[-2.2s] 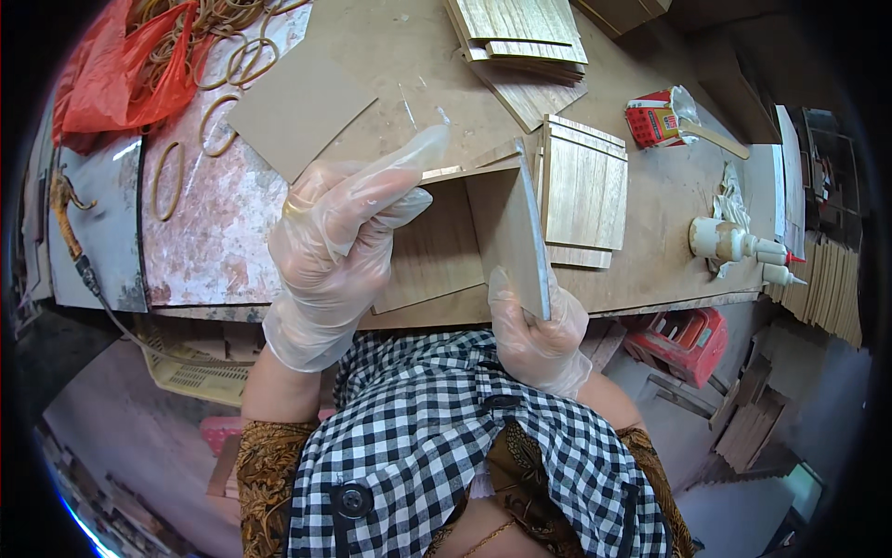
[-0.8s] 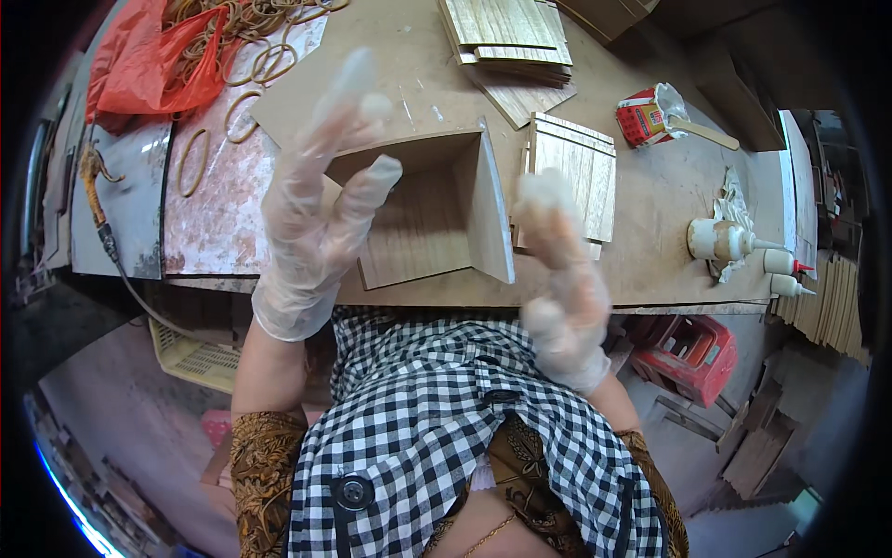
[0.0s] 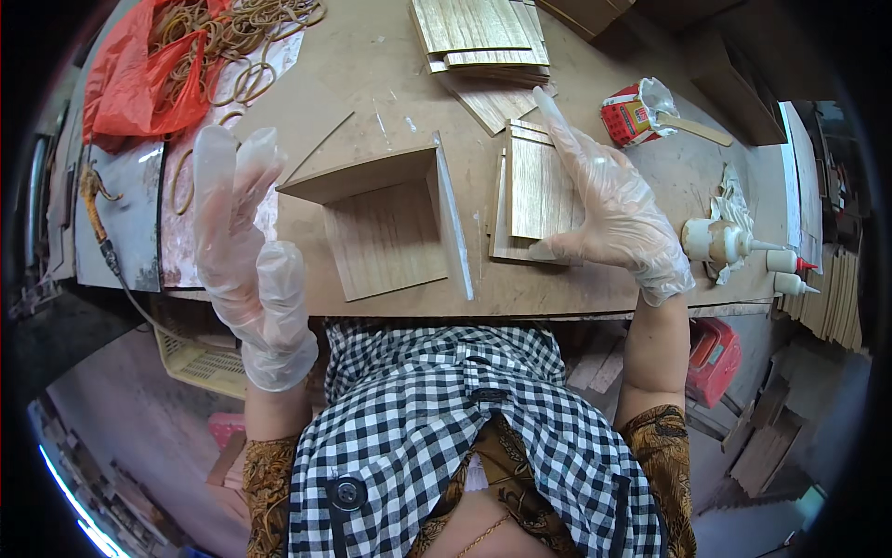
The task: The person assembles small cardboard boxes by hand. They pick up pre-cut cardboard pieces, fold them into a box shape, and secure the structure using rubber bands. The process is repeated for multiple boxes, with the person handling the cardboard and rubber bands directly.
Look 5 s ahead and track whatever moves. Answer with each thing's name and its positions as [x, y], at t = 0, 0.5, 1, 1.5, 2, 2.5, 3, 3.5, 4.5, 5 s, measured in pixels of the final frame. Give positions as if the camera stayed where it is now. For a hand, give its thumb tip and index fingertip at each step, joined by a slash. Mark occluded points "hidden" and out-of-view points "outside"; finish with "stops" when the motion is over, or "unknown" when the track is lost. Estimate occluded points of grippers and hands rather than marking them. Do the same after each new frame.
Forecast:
small wood-veneer cardboard box: [387, 220] [387, 220] [387, 220] [393, 219] [401, 218] [401, 217] [402, 217] [392, 222] [387, 254] [387, 254]
grooved wood-veneer panel: [544, 184] [590, 191] [226, 287] [290, 261] [286, 258] [287, 245] [300, 250] [309, 250] stops
left hand: [283, 262]/[212, 168] [372, 373]/[286, 251] [231, 311]/[211, 277] [308, 286]/[267, 238] [302, 288]/[256, 241] [310, 270]/[270, 229] [325, 275]/[279, 228] [335, 275]/[288, 225] [322, 338]/[191, 293] [517, 234]/[621, 148]
right hand: [550, 242]/[549, 101] [536, 277]/[677, 50] [458, 312]/[613, 140] [444, 283]/[487, 186] [461, 262]/[466, 222] [466, 276]/[472, 200] [467, 274]/[472, 201] [470, 278]/[470, 202] [531, 305]/[589, 199] [607, 290]/[612, 258]

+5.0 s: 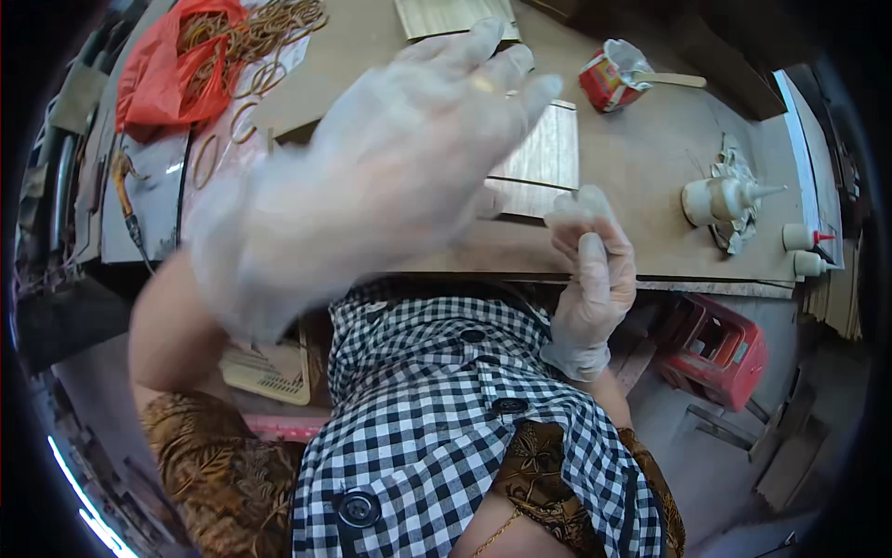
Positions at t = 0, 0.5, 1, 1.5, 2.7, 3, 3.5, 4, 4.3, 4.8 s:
small wood-veneer cardboard box: [300, 139] [300, 139] [300, 139] [300, 139] [333, 192] stops
grooved wood-veneer panel: [287, 202] [287, 202] [287, 202] [287, 202] [299, 208] stops
grooved wood-veneer panel: [544, 146] [542, 149] [632, 126] [598, 149] [342, 177] [340, 180] [347, 184] stops
left hand: [479, 176]/[557, 75] [493, 186]/[557, 91] [566, 168]/[640, 36] [539, 252]/outside [334, 287]/[293, 142] [338, 288]/[296, 145] [344, 291]/[307, 148] [341, 292]/[309, 143] [343, 290]/[309, 145] [344, 282]/[300, 142]
right hand: [594, 243]/[596, 211] [594, 258]/[593, 232] [590, 250]/[632, 184] [568, 279]/[561, 54] [395, 274]/[306, 122] [383, 276]/[303, 128] [382, 278]/[302, 134] [378, 274]/[305, 141] [370, 269]/[302, 140] [378, 262]/[303, 141]

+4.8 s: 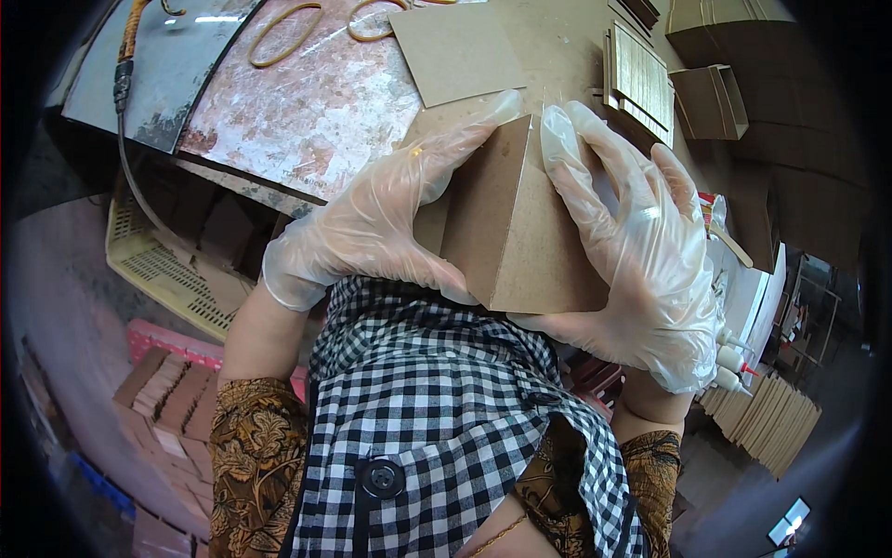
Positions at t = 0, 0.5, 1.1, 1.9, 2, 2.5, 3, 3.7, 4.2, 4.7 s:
small wood-veneer cardboard box: [520, 218] [518, 219] [515, 221] [556, 221] [556, 221] [560, 222] [550, 228] [583, 230] [562, 226] [557, 225]
grooved wood-veneer panel: [552, 230] [548, 235] [546, 239] [564, 224] [564, 224] [559, 222] [546, 228] [579, 228] [557, 224] [550, 222]
left hand: [465, 300]/[498, 117] [454, 300]/[485, 123] [465, 297]/[493, 109] [488, 369]/[599, 116] [513, 366]/[654, 151] [499, 298]/[633, 173] [485, 283]/[610, 183] [374, 185]/outside [449, 197]/[521, 92] [360, 147]/[505, 66]
right hand: [533, 310]/[554, 153] [549, 311]/[555, 152] [554, 305]/[551, 157] [598, 337]/[705, 220] [567, 339]/[663, 213] [539, 300]/[626, 201] [544, 296]/[619, 204] [641, 318]/[640, 186] [605, 220]/[632, 144] [613, 223]/[632, 142]

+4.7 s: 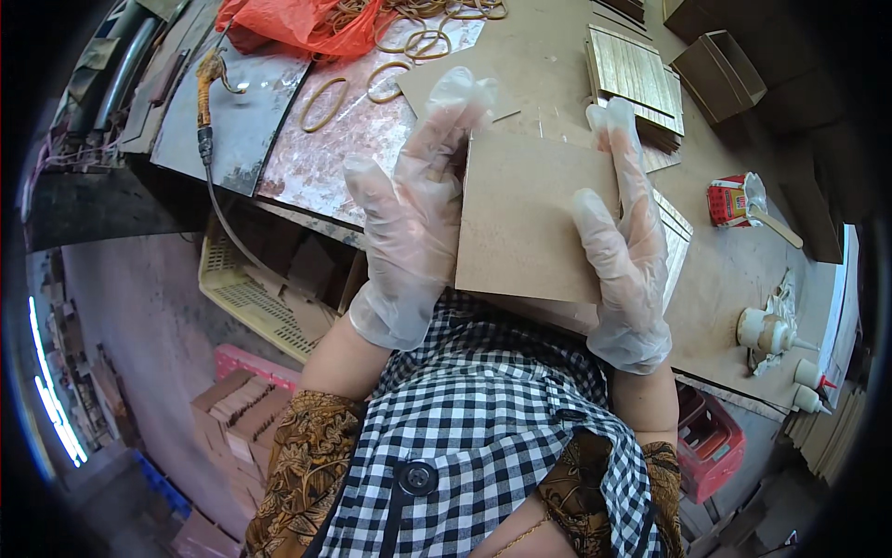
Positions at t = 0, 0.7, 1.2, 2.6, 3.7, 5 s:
small wood-veneer cardboard box: [530, 219] [523, 220] [533, 225] [531, 252] stops
grooved wood-veneer panel: [530, 219] [538, 219] [547, 223] hidden [539, 213] [535, 265]
tan rubber band: [389, 82] [389, 82] [389, 82] [501, 170] [528, 138] [534, 203]
left hand: [338, 176]/[459, 99] [482, 325]/[530, 189] [487, 300]/[543, 200] [443, 192]/[461, 172] [417, 126]/[419, 62] [471, 174]/[476, 161]
right hand: [582, 206]/[607, 131] [576, 346]/[601, 125] [598, 340]/[622, 147] [525, 229]/[544, 145] [654, 162]/[660, 141] [587, 184]/[581, 167]

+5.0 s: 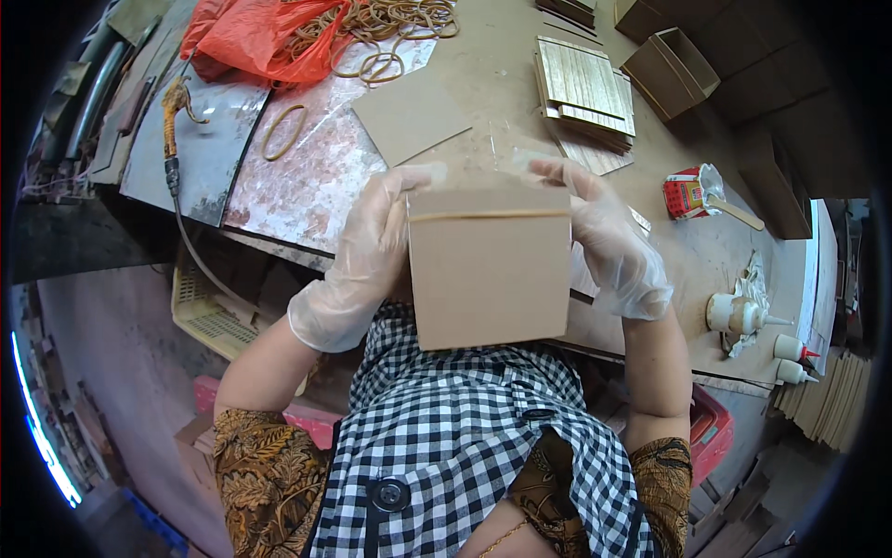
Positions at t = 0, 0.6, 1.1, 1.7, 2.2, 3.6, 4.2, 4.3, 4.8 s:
small wood-veneer cardboard box: [491, 265] [499, 246] [501, 237] [499, 236] [498, 240] [505, 237] [512, 236] [513, 240] [530, 253]
tan rubber band: [489, 215] [500, 221] [504, 169] hidden hidden hidden hidden hidden hidden
left hand: [424, 194]/[429, 180] [428, 194]/[418, 107] [421, 158]/[436, 130] [417, 163]/[468, 146] [403, 197]/[443, 142] [366, 189]/[399, 161] [492, 194]/[499, 117] [491, 185]/[495, 112] [434, 198]/[449, 166]
right hand: [536, 192]/[532, 176] [571, 224]/[573, 152] [577, 184]/[575, 159] [577, 198]/[574, 169] [624, 233]/[573, 151] [640, 177]/[587, 151] [642, 203]/[565, 140] [648, 185]/[572, 133] [605, 228]/[597, 196]

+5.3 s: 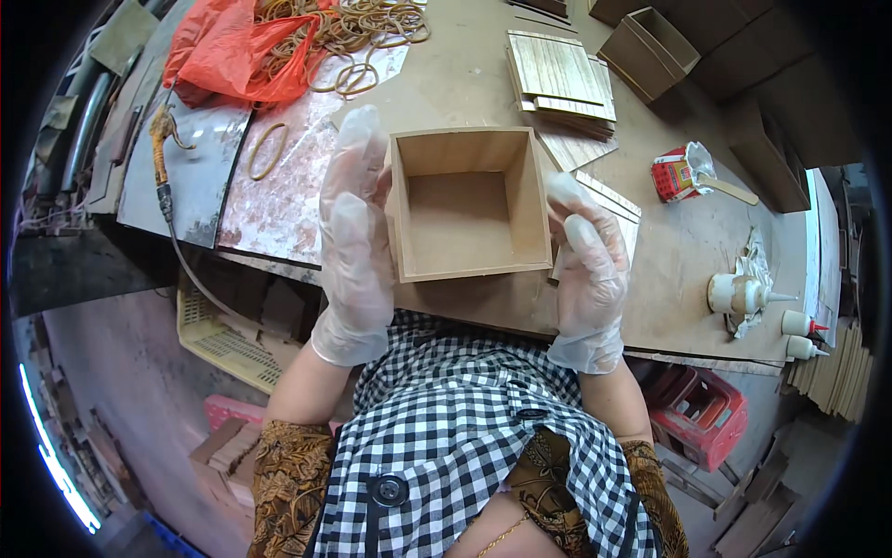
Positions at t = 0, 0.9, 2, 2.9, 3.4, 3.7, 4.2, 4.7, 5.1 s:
left hand: [340, 209]/[353, 141] [428, 305]/[443, 233] [457, 320]/[466, 209] [413, 313]/[447, 268] [503, 307]/[514, 223] [483, 277]/[489, 255] [478, 277]/[478, 260] [482, 281]/[477, 259] [515, 314]/[507, 211]
right hand: [578, 227]/[572, 198] [539, 288]/[530, 250] [597, 301]/[560, 193] [526, 288]/[495, 211] [532, 279]/[497, 210] [525, 280]/[495, 206] [526, 274]/[492, 198] [519, 271]/[493, 195] [574, 186]/[563, 212]

